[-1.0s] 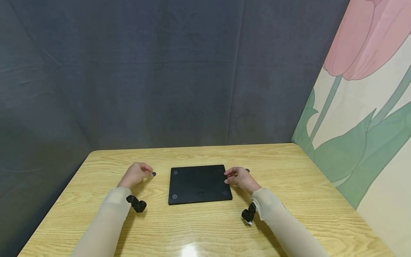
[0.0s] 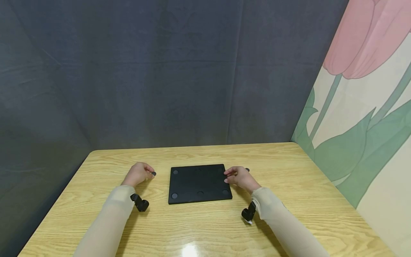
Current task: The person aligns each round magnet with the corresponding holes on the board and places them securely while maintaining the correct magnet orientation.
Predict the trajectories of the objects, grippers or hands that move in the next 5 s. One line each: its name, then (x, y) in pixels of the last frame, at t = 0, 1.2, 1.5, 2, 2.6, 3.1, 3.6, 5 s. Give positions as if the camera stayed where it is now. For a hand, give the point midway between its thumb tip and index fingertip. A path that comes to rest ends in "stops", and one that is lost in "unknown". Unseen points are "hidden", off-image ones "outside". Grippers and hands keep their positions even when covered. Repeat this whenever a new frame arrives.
round dark gray magnet: (154, 173) (157, 172) (167, 170) (183, 172) (198, 184) (201, 191) stops
left hand: (158, 175) (162, 174) (171, 171) (188, 173) (202, 185) (206, 193) stops

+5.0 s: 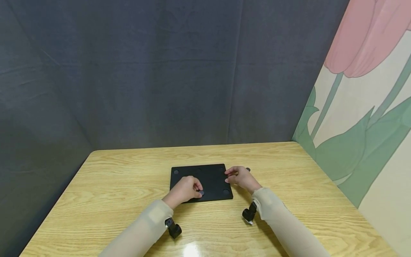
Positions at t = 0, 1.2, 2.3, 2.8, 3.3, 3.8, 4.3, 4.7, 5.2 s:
left hand: (207, 194) (206, 194) (206, 194) (198, 177) (180, 171) (174, 177) (175, 180) stops

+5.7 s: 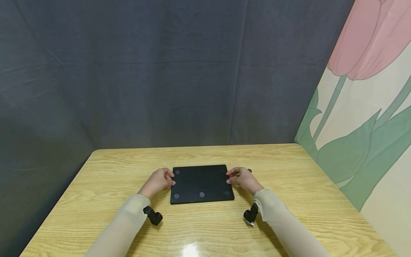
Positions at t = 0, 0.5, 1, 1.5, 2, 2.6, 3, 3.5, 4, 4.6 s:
right hand: (232, 178) (232, 178) (237, 171) (246, 170) (249, 180) (250, 185) stops

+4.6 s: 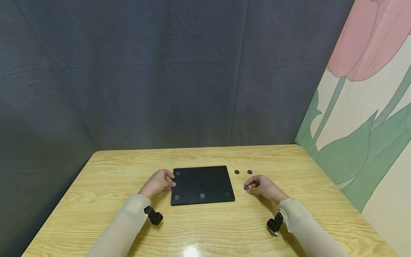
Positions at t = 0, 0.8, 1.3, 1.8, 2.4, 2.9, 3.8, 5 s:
round dark gray magnet: (246, 188) (246, 186) (241, 180) (225, 169) (212, 159) (206, 162) (200, 169) (200, 171)
right hand: (251, 189) (250, 187) (245, 181) (229, 170) (216, 161) (210, 163) (204, 170) (205, 172)

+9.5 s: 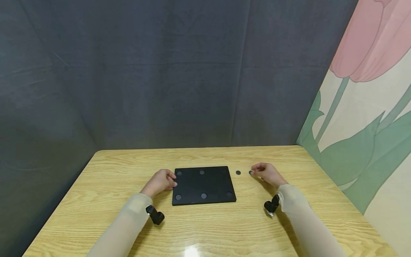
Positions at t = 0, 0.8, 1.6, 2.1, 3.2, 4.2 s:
round dark gray magnet: (251, 172) (251, 173) (251, 172) (251, 172) (239, 171) (231, 182)
right hand: (256, 170) (255, 173) (255, 174) (255, 173) (244, 172) (236, 182)

